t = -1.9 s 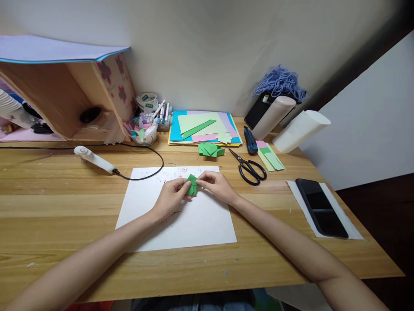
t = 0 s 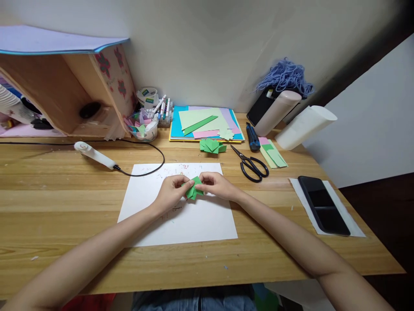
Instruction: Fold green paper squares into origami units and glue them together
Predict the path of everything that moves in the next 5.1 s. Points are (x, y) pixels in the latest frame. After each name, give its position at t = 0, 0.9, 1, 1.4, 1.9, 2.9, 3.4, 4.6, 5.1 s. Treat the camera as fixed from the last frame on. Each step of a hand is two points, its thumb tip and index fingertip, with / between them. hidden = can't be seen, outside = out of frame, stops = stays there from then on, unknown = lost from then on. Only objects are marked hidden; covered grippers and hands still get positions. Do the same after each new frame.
green folded paper unit: (195, 187) (194, 179) (194, 179) (194, 180) (192, 178) (192, 182) (195, 184) (36, 166) (58, 169)
white hot glue gun: (93, 154) (93, 154) (93, 154) (93, 154) (93, 154) (93, 154) (93, 154) (93, 154) (117, 147)
left hand: (195, 182)/(193, 190) (197, 180)/(193, 182) (197, 180)/(192, 183) (196, 178)/(191, 183) (197, 179)/(194, 182) (198, 181)/(196, 184) (197, 181)/(192, 187) (13, 167)/(26, 161) (43, 165)/(53, 163)
right hand: (196, 186)/(202, 188) (198, 180)/(204, 184) (197, 180)/(205, 185) (195, 179)/(205, 184) (197, 182)/(204, 186) (197, 180)/(201, 191) (199, 176)/(204, 183) (112, 169)/(118, 161) (116, 161)/(122, 161)

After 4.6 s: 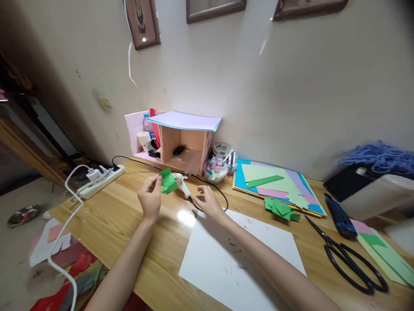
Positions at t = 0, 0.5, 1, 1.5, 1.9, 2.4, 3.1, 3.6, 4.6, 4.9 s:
green folded paper unit: (168, 181) (166, 184) (188, 204) (189, 205) (189, 206) (188, 206) (187, 203) (187, 203) (190, 202) (196, 208)
white hot glue gun: (182, 184) (202, 181) (216, 199) (214, 201) (214, 201) (214, 201) (215, 200) (215, 200) (190, 183) (190, 187)
left hand: (163, 179)/(164, 177) (163, 180)/(164, 180) (188, 196)/(187, 196) (190, 196)/(188, 198) (190, 197)/(189, 198) (190, 197)/(188, 197) (189, 195)/(187, 196) (189, 195)/(186, 195) (188, 195)/(187, 193) (193, 200)/(192, 197)
right hand: (194, 197)/(197, 191) (200, 191)/(200, 193) (214, 209)/(211, 205) (213, 211)/(209, 207) (213, 211)/(209, 209) (213, 211)/(210, 210) (214, 210)/(210, 208) (214, 210)/(209, 204) (189, 194)/(189, 191) (200, 202)/(200, 195)

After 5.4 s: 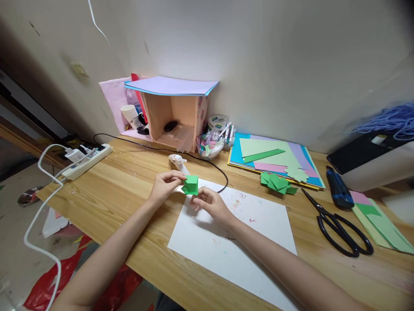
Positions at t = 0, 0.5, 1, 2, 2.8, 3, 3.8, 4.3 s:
green folded paper unit: (190, 185) (190, 186) (193, 193) (192, 194) (193, 193) (194, 194) (195, 194) (186, 186)
left hand: (184, 179)/(185, 180) (189, 182)/(188, 180) (195, 189)/(192, 182) (196, 193)/(193, 185) (195, 189)/(187, 187) (196, 191)/(188, 188) (196, 193)/(192, 189) (184, 182)/(183, 184)
right hand: (193, 200)/(194, 199) (195, 196)/(195, 198) (199, 189)/(201, 192) (196, 193)/(198, 197) (196, 192)/(198, 192) (196, 193)/(199, 189) (198, 191)/(197, 192) (200, 188)/(196, 188)

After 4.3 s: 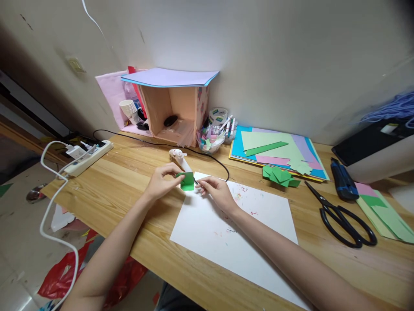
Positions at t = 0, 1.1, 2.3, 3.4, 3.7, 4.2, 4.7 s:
green folded paper unit: (186, 181) (166, 163) (168, 163) (168, 164) (168, 164) (166, 160) (163, 157)
white hot glue gun: (180, 160) (192, 168) (191, 171) (193, 170) (194, 169) (196, 166) (180, 158)
left hand: (185, 176)/(183, 178) (164, 161)/(163, 162) (166, 161)/(165, 163) (166, 161)/(166, 163) (167, 162)/(166, 163) (163, 158)/(161, 160) (159, 157)/(160, 158)
right hand: (201, 182)/(197, 182) (191, 176)/(191, 176) (192, 179)/(189, 176) (193, 178)/(192, 178) (194, 177)/(193, 179) (195, 175)/(195, 175) (177, 165)/(179, 164)

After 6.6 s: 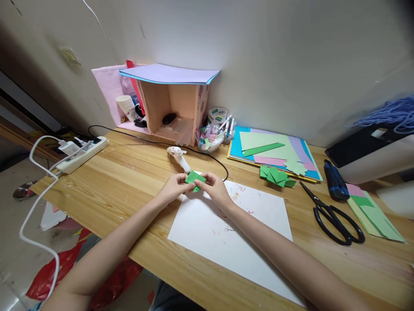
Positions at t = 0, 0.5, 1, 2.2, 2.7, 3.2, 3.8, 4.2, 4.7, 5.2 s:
left hand: (197, 184)/(195, 185) (197, 182)/(195, 183) (197, 183)/(194, 184) (196, 182)/(195, 182) (196, 184)/(193, 184) (195, 184)/(192, 184) (194, 182)/(191, 183) (195, 183)/(193, 183) (195, 182)/(193, 183) (188, 180)/(197, 176)
right hand: (196, 181)/(197, 181) (198, 178)/(199, 182) (198, 177)/(199, 181) (204, 173)/(199, 178) (197, 180)/(196, 182) (201, 175)/(196, 180) (202, 176)/(202, 177) (204, 173)/(199, 173) (215, 165)/(210, 163) (199, 180)/(195, 174)

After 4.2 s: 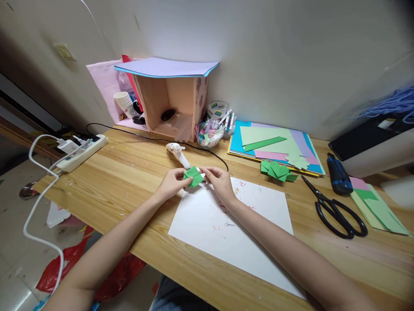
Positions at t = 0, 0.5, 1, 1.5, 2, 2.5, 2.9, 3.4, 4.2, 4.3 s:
green folded paper unit: (193, 176) (193, 176) (195, 176) (238, 162) (242, 166) (242, 166) (242, 166) hidden hidden hidden
green folded paper unit: hidden hidden hidden hidden hidden (275, 165) (258, 170) (214, 182) (210, 175) (211, 175)
left hand: (195, 180)/(192, 180) (195, 178)/(193, 180) (188, 176)/(196, 173) (196, 177)/(200, 173) (229, 184)/(230, 185) (224, 181)/(223, 183) (219, 176)/(224, 165) (205, 174)/(210, 169) (209, 168)/(206, 168) (209, 168)/(206, 168)
right hand: (204, 169)/(199, 169) (215, 160)/(210, 159) (198, 176)/(195, 170) (241, 162)/(245, 158) (288, 157)/(283, 153) (280, 170)/(284, 157) (265, 170)/(252, 167) (220, 179)/(206, 178) (208, 191)/(204, 192) (212, 186)/(209, 188)

